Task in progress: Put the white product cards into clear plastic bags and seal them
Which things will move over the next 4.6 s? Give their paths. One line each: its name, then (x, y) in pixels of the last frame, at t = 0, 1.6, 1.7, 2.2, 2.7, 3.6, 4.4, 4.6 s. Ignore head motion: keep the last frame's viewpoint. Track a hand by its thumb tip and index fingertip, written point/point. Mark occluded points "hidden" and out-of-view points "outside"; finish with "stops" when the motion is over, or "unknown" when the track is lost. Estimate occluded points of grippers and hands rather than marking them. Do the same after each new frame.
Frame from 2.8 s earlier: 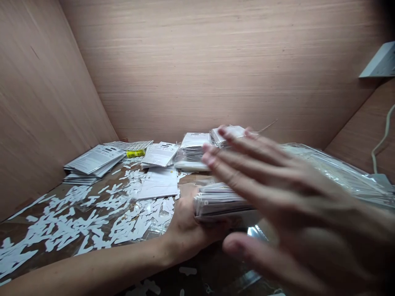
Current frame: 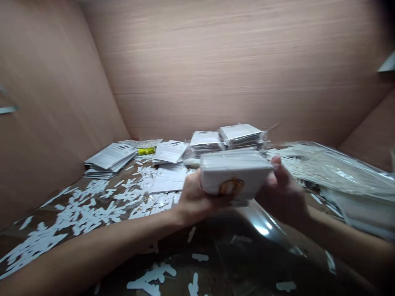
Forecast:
stack of white product cards: (235, 177) hidden (315, 169) (328, 207) (350, 272) (314, 260) (293, 281) (289, 267)
clear plastic bag: (259, 234) (242, 220) (240, 218) (240, 213) (243, 221) (208, 202) (217, 203) (220, 199)
left hand: (234, 197)/(222, 176) (264, 269)/(249, 230) (263, 261)/(253, 233) (245, 205)/(240, 214) (233, 214)/(234, 205) (237, 218)/(243, 215) (232, 211)/(255, 196) (235, 213)/(257, 198)

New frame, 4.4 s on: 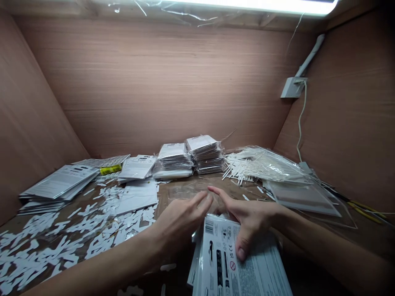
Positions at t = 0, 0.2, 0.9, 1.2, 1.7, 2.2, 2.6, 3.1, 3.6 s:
stack of white product cards: (238, 261) (235, 251) (232, 222) (226, 228) (225, 231) (223, 228) (216, 204) (201, 192) (196, 190)
clear plastic bag: (182, 212) (185, 208) (187, 210) (196, 187) (192, 182) (188, 183) (177, 182) (160, 204) (159, 201)
left hand: (194, 217)/(212, 199) (196, 218)/(213, 201) (185, 188)/(190, 223) (194, 186)/(200, 187) (201, 194)/(204, 206) (202, 213)/(199, 208) (194, 197)/(191, 195) (180, 180)/(182, 185) (185, 192)/(191, 187)
right hand: (242, 261)/(212, 186) (237, 244)/(213, 184) (239, 208)/(219, 192) (234, 220)/(215, 199) (227, 220)/(214, 201) (216, 215)/(209, 186) (201, 223)/(192, 204) (221, 201)/(206, 198) (213, 203)/(201, 199)

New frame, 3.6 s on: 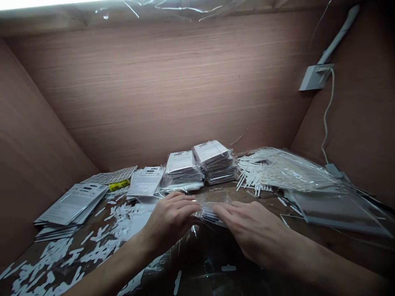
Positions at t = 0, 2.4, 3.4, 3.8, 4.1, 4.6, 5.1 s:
stack of white product cards: (213, 215) (211, 244) (205, 242) (205, 248) (206, 248) (212, 248) (208, 257)
clear plastic bag: (173, 234) hidden (166, 253) (171, 241) (171, 247) (171, 257) (169, 260)
right hand: (233, 231)/(219, 226) (229, 253)/(229, 263) (230, 249)/(215, 255) (230, 257)/(218, 258) (231, 255)/(216, 253) (224, 252)/(215, 250) (220, 261)/(214, 269)

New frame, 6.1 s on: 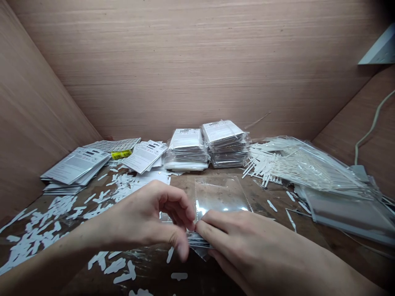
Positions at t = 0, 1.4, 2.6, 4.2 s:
stack of white product cards: (201, 240) (204, 204) (203, 164) (182, 153)
clear plastic bag: (164, 243) (158, 232) (198, 236) (187, 226)
left hand: (191, 260)/(191, 229) (187, 204)/(181, 183) (180, 183)/(180, 173) (180, 195)/(177, 174)
right hand: (214, 249)/(202, 248) (237, 222)/(221, 167) (257, 208)/(215, 164) (223, 215)/(223, 205)

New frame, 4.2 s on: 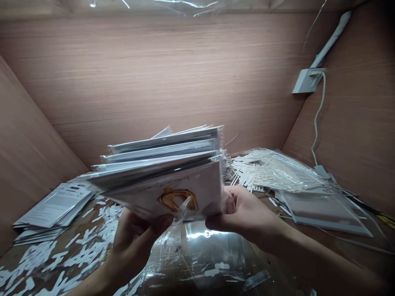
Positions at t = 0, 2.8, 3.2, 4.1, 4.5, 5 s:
stack of white product cards: (168, 179) (201, 256) (203, 255) (230, 271) (223, 273) (227, 275)
clear plastic bag: (176, 247) (184, 203) (186, 193) (196, 222) (195, 221) (189, 215)
left hand: (169, 218)/(165, 199) (158, 261)/(160, 276) (162, 268)/(177, 263) (193, 273)/(212, 263) (198, 241)/(202, 238) (193, 235)/(201, 243)
right hand: (205, 230)/(206, 221) (215, 221)/(205, 220) (219, 208)/(211, 206) outside outside outside/(232, 294)

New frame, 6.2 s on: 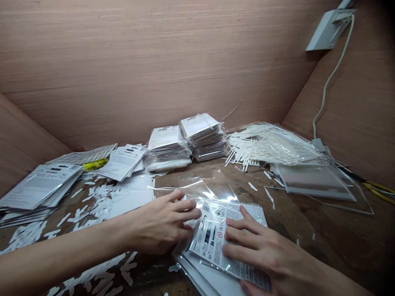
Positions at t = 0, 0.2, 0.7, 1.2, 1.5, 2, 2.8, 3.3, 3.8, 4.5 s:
stack of white product cards: (221, 243) (221, 242) (223, 225) (219, 206) (218, 196) (215, 192) (206, 198) (206, 199) (202, 201) (195, 198)
clear plastic bag: (179, 197) (180, 196) (174, 191) (172, 191) (169, 189) (164, 190) (166, 191) (163, 191) (167, 190) (173, 190)
left hand: (184, 237)/(187, 235) (185, 232)/(185, 236) (179, 233)/(179, 239) (186, 230)/(180, 227) (185, 215)/(179, 220) (187, 225)/(193, 211) (194, 233)/(205, 198) (204, 213)/(193, 177) (203, 248)/(196, 177) (199, 230)/(211, 202)
right hand: (247, 279)/(223, 260) (233, 277)/(217, 260) (205, 260)/(200, 240) (213, 241)/(200, 226) (205, 231)/(192, 214) (196, 221)/(188, 206) (220, 202)/(223, 176) (215, 185)/(221, 169) (211, 183)/(216, 171) (216, 178)/(212, 174)

